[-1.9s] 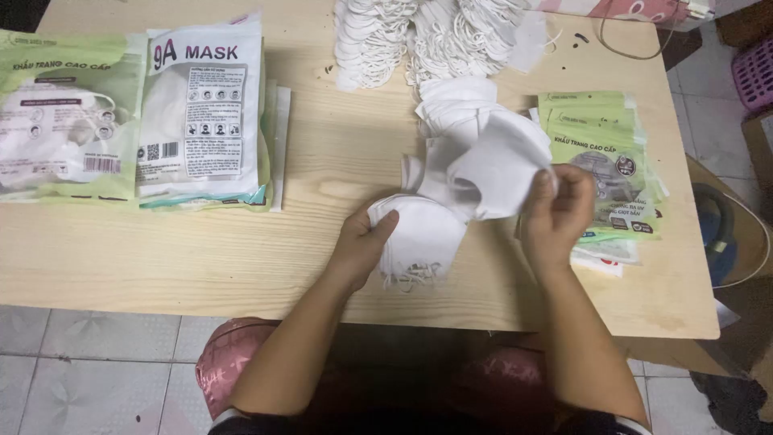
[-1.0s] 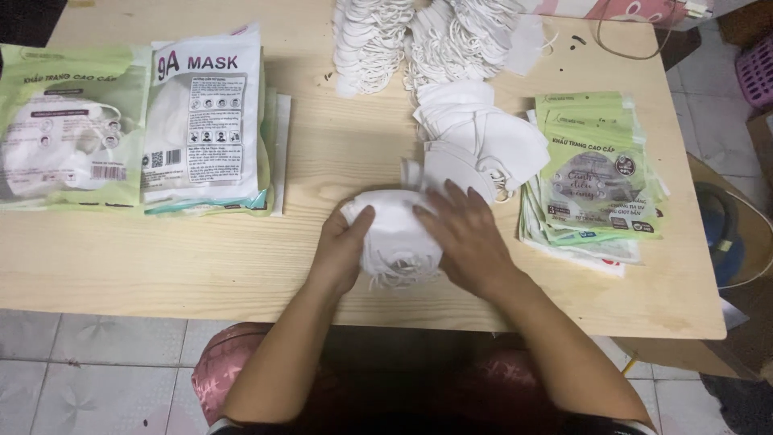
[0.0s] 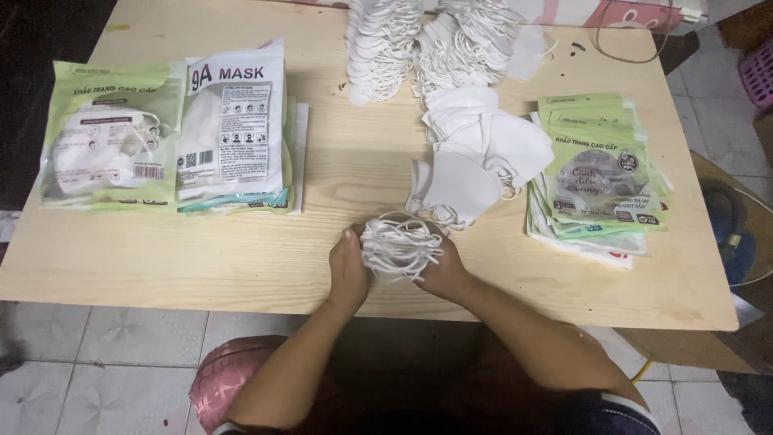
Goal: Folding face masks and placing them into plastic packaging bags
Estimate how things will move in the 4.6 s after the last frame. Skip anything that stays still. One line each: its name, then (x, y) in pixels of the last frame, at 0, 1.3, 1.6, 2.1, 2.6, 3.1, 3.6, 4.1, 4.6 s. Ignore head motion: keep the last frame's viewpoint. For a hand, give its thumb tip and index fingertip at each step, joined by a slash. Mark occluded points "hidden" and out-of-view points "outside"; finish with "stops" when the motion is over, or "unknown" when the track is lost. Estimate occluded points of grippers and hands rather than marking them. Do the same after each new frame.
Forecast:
stack of folded white masks: (400, 247) (421, 225) (420, 219) (428, 218) (402, 256) (407, 258) (411, 259) stops
left hand: (342, 226)/(380, 229) (416, 219)/(422, 215) (407, 219)/(409, 210) (399, 191)/(409, 176) (384, 191)/(408, 201) (390, 200)/(416, 212) (390, 200)/(408, 204) stops
right hand: (392, 266)/(390, 246) (436, 229)/(425, 221) (472, 201)/(469, 181) (433, 225)/(445, 213) (418, 271)/(417, 230) (428, 256)/(423, 218) (425, 270)/(421, 244) (434, 249)/(418, 231) (430, 254)/(424, 229)

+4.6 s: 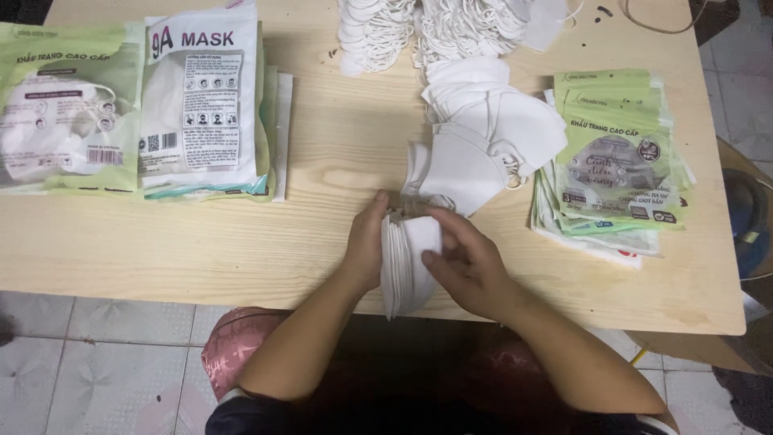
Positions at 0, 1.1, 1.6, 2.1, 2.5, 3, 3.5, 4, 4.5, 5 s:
stack of folded white masks: (408, 262) (408, 261) (409, 261) (408, 260) (408, 260) (408, 260) (409, 261) (409, 261) (412, 248) (407, 209)
left hand: (384, 189)/(406, 192) (387, 191)/(409, 192) (384, 187)/(405, 190) (385, 183)/(405, 194) (384, 191)/(401, 202) (384, 187)/(401, 201) (387, 187)/(403, 200) (388, 186)/(398, 210) (423, 212)/(403, 194) (394, 241)/(391, 223)
right hand: (424, 260)/(417, 232) (417, 263)/(414, 241) (424, 255)/(423, 215) (422, 261)/(418, 236) (418, 261)/(416, 236) (431, 244)/(419, 218) (423, 255)/(419, 228) (419, 259)/(418, 232) (432, 249)/(422, 217) (443, 229)/(446, 188)

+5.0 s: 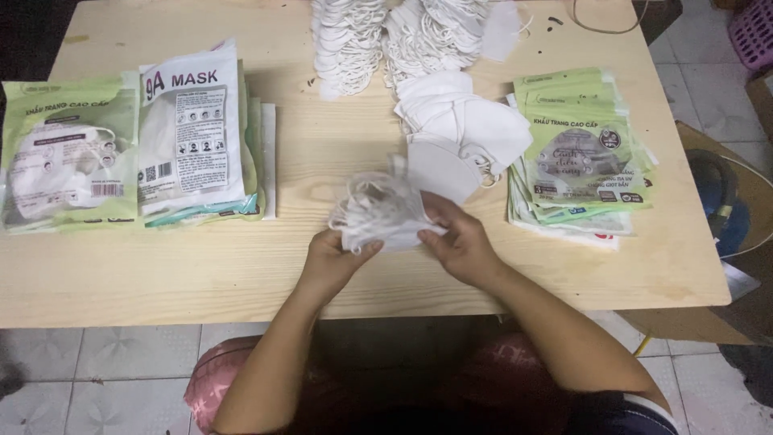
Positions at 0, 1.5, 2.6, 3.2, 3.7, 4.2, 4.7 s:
stack of folded white masks: (386, 214) (297, 209) (247, 211) (468, 191) (492, 191) (486, 197) (464, 211)
green plastic packaging bag: (585, 156) (583, 154) (356, 260) (363, 255) (361, 241) (358, 239) (346, 239)
left hand: (378, 246)/(374, 230) (311, 246)/(309, 231) (255, 249)/(259, 240) (405, 249)/(381, 215) (410, 254)/(406, 205) (423, 262)/(405, 208) (399, 252)/(389, 218)
right hand: (420, 228)/(418, 190) (564, 225)/(555, 180) (354, 187)/(342, 177) (473, 212)/(475, 177) (490, 212)/(499, 177) (483, 214)/(488, 182) (467, 227)/(467, 192)

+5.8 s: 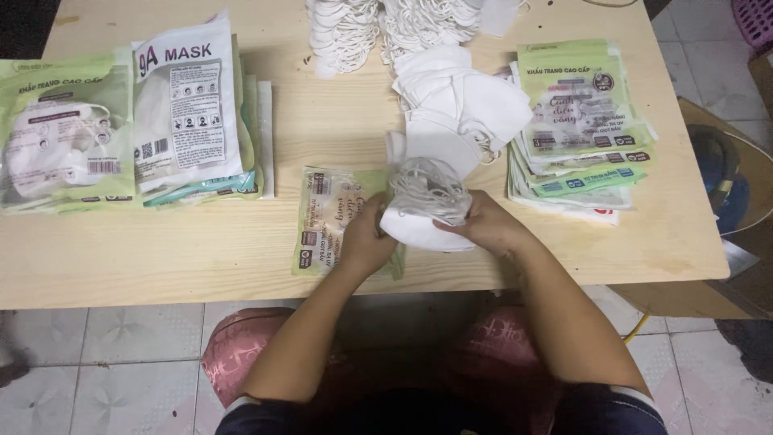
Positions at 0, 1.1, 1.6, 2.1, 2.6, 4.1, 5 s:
stack of folded white masks: (426, 208) (403, 228) (386, 232) (361, 248) (369, 262) (418, 319) (397, 228)
green plastic packaging bag: (350, 224) (347, 223) (349, 229) (353, 251) (369, 262) (422, 301) (394, 212)
left hand: (405, 230)/(387, 197) (384, 231)/(377, 197) (393, 239)/(387, 197) (412, 243)/(413, 210) (440, 264)/(449, 235) (428, 249)/(410, 212) (360, 189)/(369, 203)
right hand: (431, 224)/(427, 197) (408, 239)/(400, 219) (409, 246)/(395, 225) (402, 233)/(397, 229) (430, 262)/(423, 251) (428, 297)/(427, 264) (443, 207)/(458, 133)

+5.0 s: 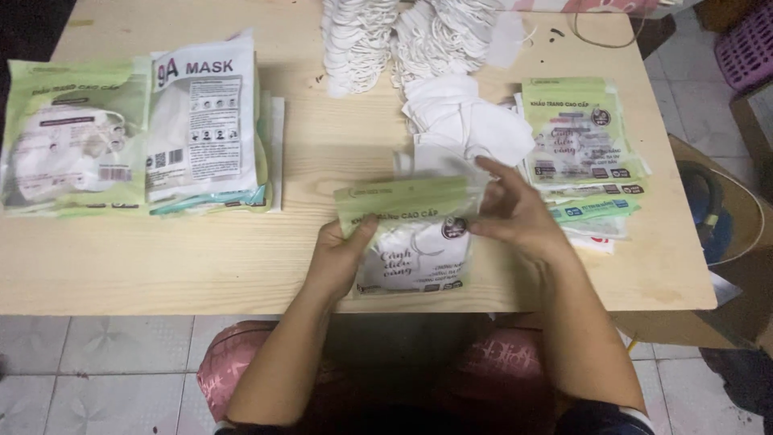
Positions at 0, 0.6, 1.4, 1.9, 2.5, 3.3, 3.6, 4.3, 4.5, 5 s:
stack of folded white masks: (411, 251) (435, 240) (456, 222) (418, 248) (398, 209) (407, 255) (427, 239) (311, 82) (313, 90) (85, 120)
green plastic packaging bag: (408, 236) (436, 228) (463, 203) (417, 236) (417, 203) (415, 236) (439, 216) (316, 73) (320, 85) (90, 112)
left hand: (376, 212)/(384, 225) (386, 213)/(389, 198) (395, 234)/(400, 232) (392, 220)/(387, 212) (441, 288)/(426, 230) (362, 210)/(366, 201) (383, 201)/(383, 187) (395, 220)/(381, 202) (390, 222)/(375, 203) (406, 225)/(400, 207)
right hand: (457, 234)/(473, 163) (453, 214)/(462, 190) (484, 186)/(493, 165) (457, 202)/(466, 201) (395, 299)/(410, 214) (459, 222)/(455, 199) (461, 253)/(464, 227) (341, 92)/(356, 88) (351, 105)/(372, 106) (443, 162)/(453, 121)

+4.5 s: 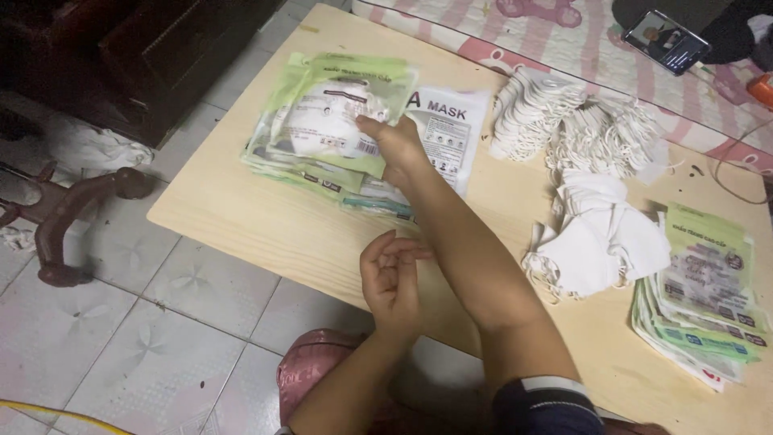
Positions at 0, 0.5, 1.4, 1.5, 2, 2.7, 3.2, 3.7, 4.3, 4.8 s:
stack of folded white masks: (335, 111) (93, 155) stops
green plastic packaging bag: (342, 106) (99, 146) stops
white face mask: (579, 257) (579, 257) (579, 257) (435, 212) (414, 267) (409, 270) (409, 270) (405, 269) (389, 271) (400, 283)
white face mask: hidden hidden hidden hidden (453, 199) (453, 199) (453, 199) (448, 198) (431, 275) (419, 279)
left hand: (406, 255)/(392, 235) (423, 259)/(418, 241) (382, 236)/(383, 221) (381, 237)/(381, 223) (411, 261)/(404, 224) (386, 243)/(396, 228) (375, 238)/(388, 227) (373, 234)/(388, 231) (382, 241)/(399, 237) (392, 248)/(406, 250)
right hand: (372, 123)/(393, 123) (467, 194)/(481, 152) (455, 223)/(473, 192) (454, 223)/(472, 190) (444, 261)/(445, 248) (464, 216)/(470, 186) (456, 207)/(462, 181) (452, 214)/(454, 201) (435, 258)/(429, 245) (410, 266)/(416, 259)

